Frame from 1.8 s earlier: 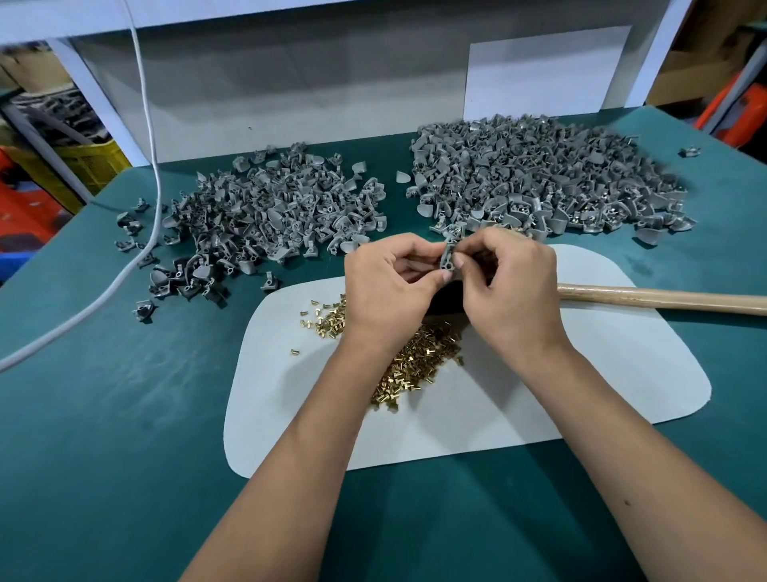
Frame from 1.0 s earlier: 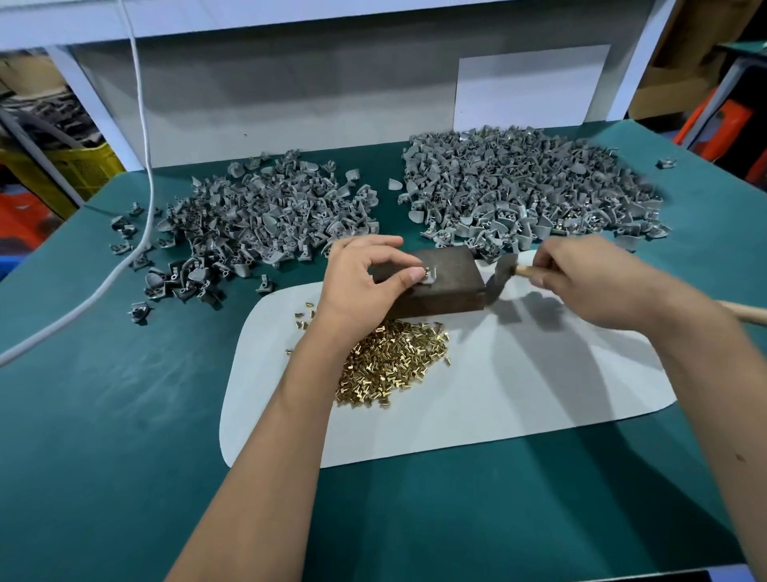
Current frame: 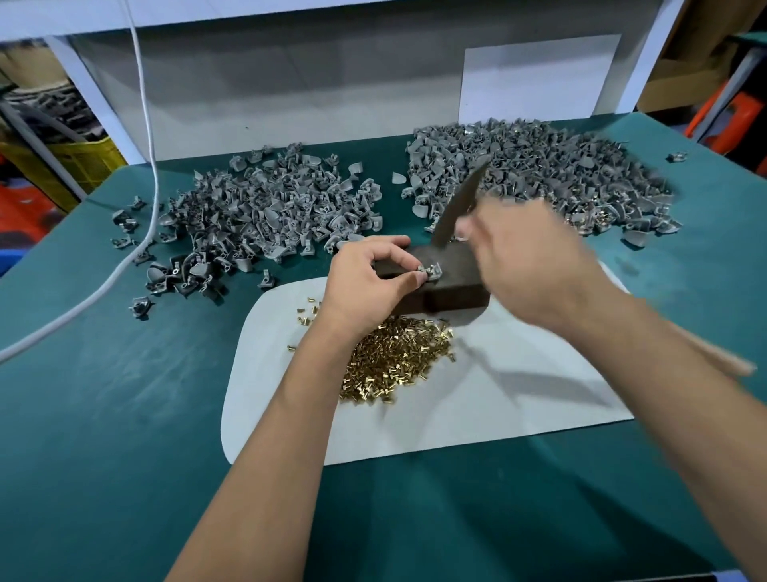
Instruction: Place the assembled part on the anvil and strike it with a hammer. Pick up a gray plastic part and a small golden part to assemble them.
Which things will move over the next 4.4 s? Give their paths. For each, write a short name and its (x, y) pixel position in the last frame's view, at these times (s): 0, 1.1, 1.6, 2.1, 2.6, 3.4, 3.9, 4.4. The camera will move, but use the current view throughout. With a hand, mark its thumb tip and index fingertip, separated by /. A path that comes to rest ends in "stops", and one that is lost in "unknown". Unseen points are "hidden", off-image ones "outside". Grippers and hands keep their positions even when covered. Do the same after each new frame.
hammer with wooden handle: (460, 204) (449, 224) (501, 228) (599, 302) stops
small gray plastic part: (433, 272) (430, 273) (431, 273) (434, 270) (504, 231) hidden hidden hidden
left hand: (420, 277)/(418, 272) (417, 280)/(417, 273) (421, 276)/(423, 270) (422, 269)/(426, 268) (321, 248)/(324, 248) (278, 282)/(293, 264) (305, 259)/(301, 254) (302, 247)/(300, 242)
right hand: (460, 216)/(472, 237) (456, 224)/(488, 249) (499, 243)/(515, 254) (439, 273)/(440, 251) (495, 236)/(501, 220) (324, 406)/(328, 368) (348, 356)/(358, 350) (324, 377)/(332, 368)

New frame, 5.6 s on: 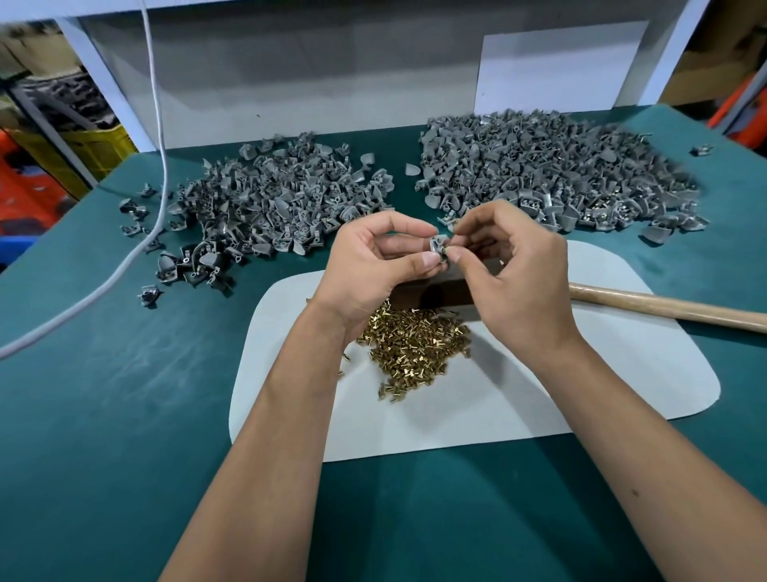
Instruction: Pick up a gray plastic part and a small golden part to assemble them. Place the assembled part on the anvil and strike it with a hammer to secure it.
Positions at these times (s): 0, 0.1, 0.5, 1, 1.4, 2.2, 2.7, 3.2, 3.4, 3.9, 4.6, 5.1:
hammer with wooden handle: (623, 301) (623, 301) (623, 301) (623, 301) (623, 301) (623, 301) (623, 301) (539, 283) (534, 264) (479, 206) (465, 212) (466, 220)
small gray plastic part: (439, 245) (439, 245) (446, 247) (438, 243) (439, 239) (456, 239) (456, 248) (442, 262) stops
left hand: (434, 267)/(430, 240) (435, 267)/(431, 240) (445, 271)/(443, 242) (435, 265)/(437, 236) (432, 254)/(438, 236) (457, 263)/(451, 238) (464, 270)/(458, 244) (434, 258)/(438, 255) (432, 263)/(435, 252) (430, 268)/(434, 261) stops
right hand: (452, 247)/(456, 231) (452, 247)/(459, 232) (461, 253)/(463, 240) (454, 246)/(454, 236) (458, 241)/(455, 235) (475, 238)/(471, 237) (473, 243)/(466, 243) (531, 299)/(544, 284) (542, 269)/(557, 273) (477, 212)/(489, 233) (468, 209)/(490, 226) (462, 227)/(478, 243)

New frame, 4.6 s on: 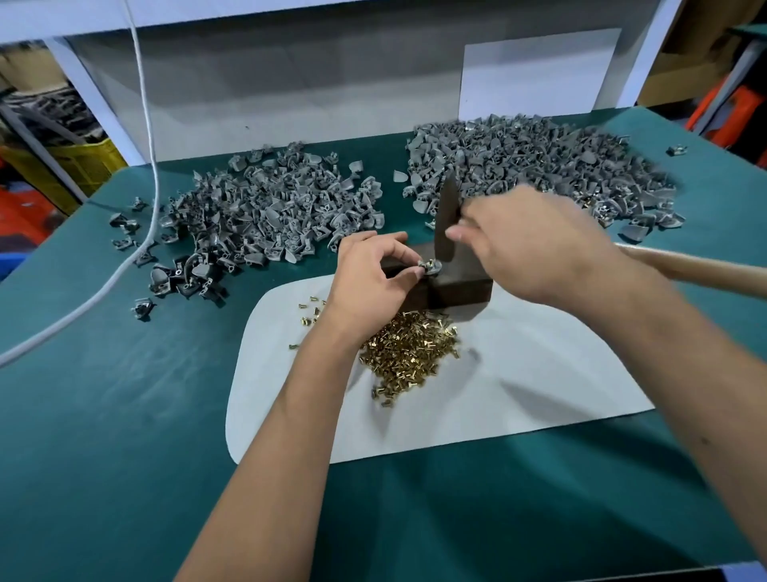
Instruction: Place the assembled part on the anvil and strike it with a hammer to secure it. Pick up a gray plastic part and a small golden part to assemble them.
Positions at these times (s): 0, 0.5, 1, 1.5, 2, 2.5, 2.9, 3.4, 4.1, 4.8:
hammer with wooden handle: (447, 218) (448, 226) (459, 175) (511, 235) (607, 292) stops
small gray plastic part: (430, 266) (428, 266) (430, 265) (430, 267) (434, 267) (471, 229) (466, 214) hidden hidden hidden
small gray plastic part: hidden hidden hidden hidden hidden hidden hidden (257, 261) (342, 239) (443, 242)
small brass rivet: hidden hidden hidden hidden hidden hidden hidden hidden (373, 273) (447, 252)
left hand: (418, 272)/(422, 264) (418, 271)/(422, 265) (417, 271)/(422, 265) (419, 270)/(423, 265) (418, 266)/(426, 264) (280, 265)/(275, 255) (245, 292)/(241, 279) (265, 274)/(260, 249) (337, 223)/(342, 233) (436, 257)/(439, 243)
right hand: (452, 214)/(474, 230) (447, 231)/(464, 246) (455, 189)/(471, 206) (508, 250)/(512, 247) (450, 266)/(447, 248) (444, 232)/(468, 244) (442, 223)/(490, 233) (299, 339)/(306, 330) (376, 272)/(378, 267) (449, 251)/(459, 220)

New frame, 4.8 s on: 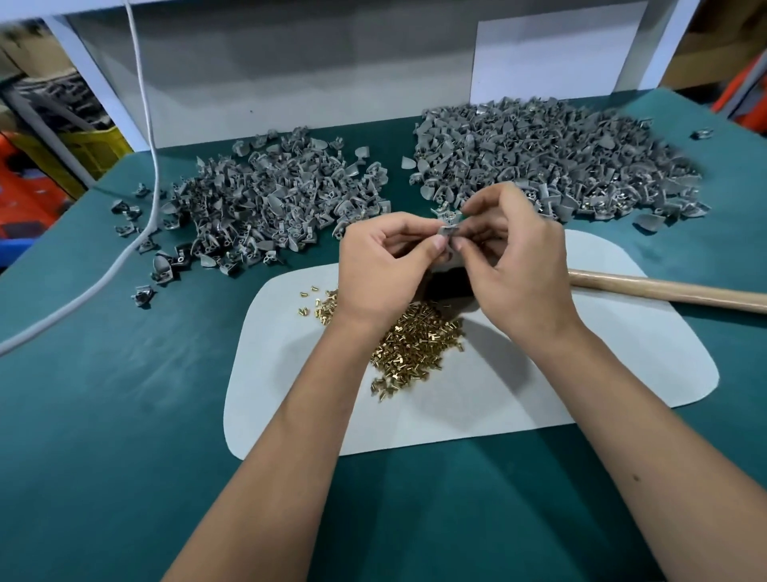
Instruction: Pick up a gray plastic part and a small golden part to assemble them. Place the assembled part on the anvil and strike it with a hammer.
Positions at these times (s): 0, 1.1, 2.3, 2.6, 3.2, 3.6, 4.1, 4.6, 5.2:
hammer with wooden handle: (623, 286) (623, 286) (623, 286) (623, 286) (623, 286) (533, 270) (503, 192) (447, 214) (436, 216)
small gray plastic part: (448, 230) (453, 243) (447, 225) (444, 227) (447, 241) (433, 258) (430, 263) stops
left hand: (441, 246)/(444, 231) (438, 253)/(450, 246) (444, 250)/(441, 213) (443, 253)/(439, 222) (452, 264)/(446, 237) (436, 268)/(430, 253) (424, 268)/(419, 254) stops
right hand: (455, 240)/(466, 206) (468, 246)/(472, 217) (463, 226)/(461, 226) (458, 229)/(456, 230) (459, 241)/(453, 239) (525, 287)/(527, 269) (509, 204)/(508, 221) (455, 223)/(468, 242) (445, 220)/(458, 237)

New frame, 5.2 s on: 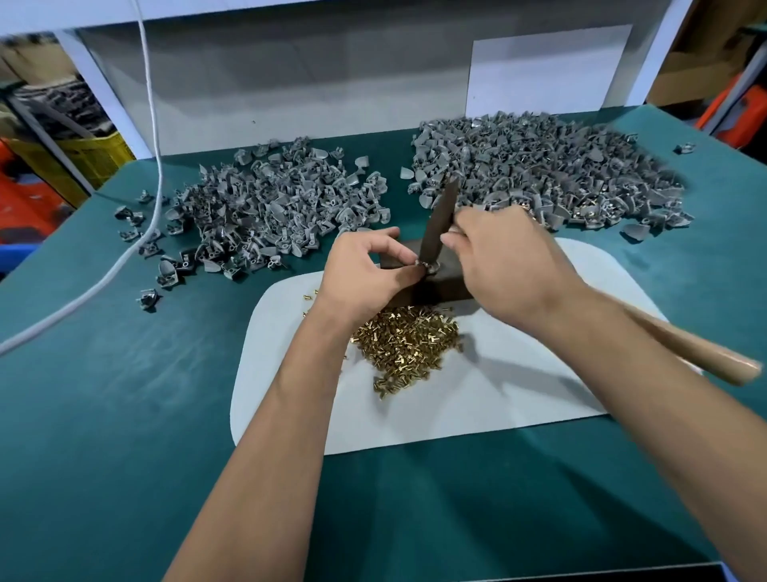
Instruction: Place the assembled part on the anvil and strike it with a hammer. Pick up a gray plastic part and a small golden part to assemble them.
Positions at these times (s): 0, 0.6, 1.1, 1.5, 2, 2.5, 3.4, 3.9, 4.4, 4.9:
hammer with wooden handle: (439, 223) (436, 225) (460, 169) (492, 217) (672, 297) (608, 293) stops
small gray plastic part: (428, 268) (427, 266) (428, 264) (430, 264) (438, 266) (434, 248) (434, 244) (432, 247) (483, 213) hidden
left hand: (422, 274)/(420, 263) (423, 273)/(421, 262) (423, 272)/(421, 264) (421, 269)/(421, 263) (426, 265)/(429, 262) (421, 251)/(424, 248) (425, 256)/(430, 243) (430, 259)/(427, 249) (297, 264)/(293, 240) (291, 260)/(291, 253)
right hand: (444, 227)/(457, 244) (442, 230)/(452, 238) (457, 190)/(468, 203) (486, 232)/(488, 228) (500, 261)/(499, 254) (428, 258)/(429, 242) (434, 256)/(442, 225) (432, 257)/(430, 238) (476, 214)/(480, 194) (325, 308)/(314, 302)

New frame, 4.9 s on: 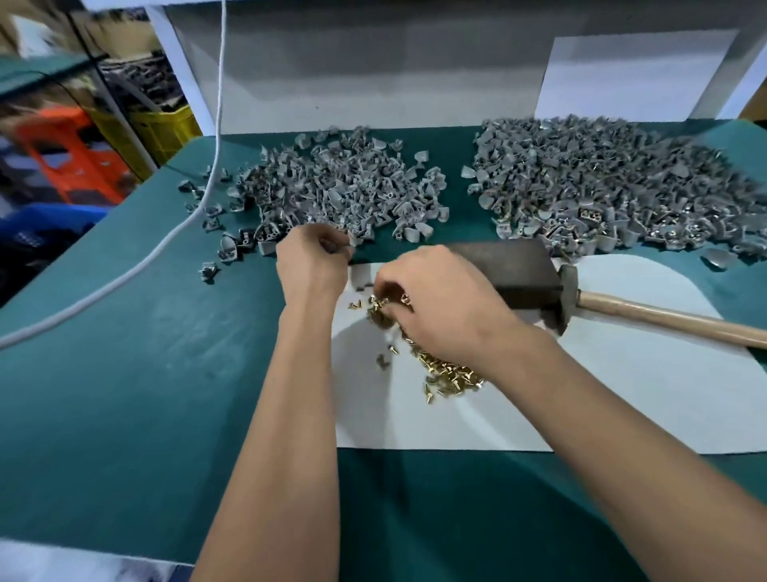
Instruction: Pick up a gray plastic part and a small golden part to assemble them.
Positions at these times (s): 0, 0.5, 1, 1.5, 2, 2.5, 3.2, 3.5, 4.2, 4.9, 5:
small gray plastic part: (342, 246) (319, 225) (387, 216) (491, 236) (509, 248) (508, 250) (507, 257) (502, 252) stops
small brass rivet: hidden hidden (389, 295) (505, 253) (515, 251) (514, 251) hidden hidden hidden hidden hidden
left hand: (347, 248)/(348, 242) (324, 221)/(329, 223) (382, 225)/(392, 208) (488, 242)/(491, 228) (498, 261)/(504, 244) (502, 264)/(504, 250) (506, 271)/(509, 254) (509, 277)/(504, 247) (505, 273)/(505, 232) (498, 269)/(498, 244) (505, 270)/(503, 245)
right hand: (383, 301)/(372, 293) (384, 307)/(366, 299) (399, 297)/(398, 298) (513, 253)/(502, 237) (521, 251)/(529, 228) (519, 250)/(531, 217) (519, 264)/(518, 248) (514, 255)/(516, 241) (523, 246)/(520, 240) (520, 248)/(516, 246) (519, 250)/(515, 248)

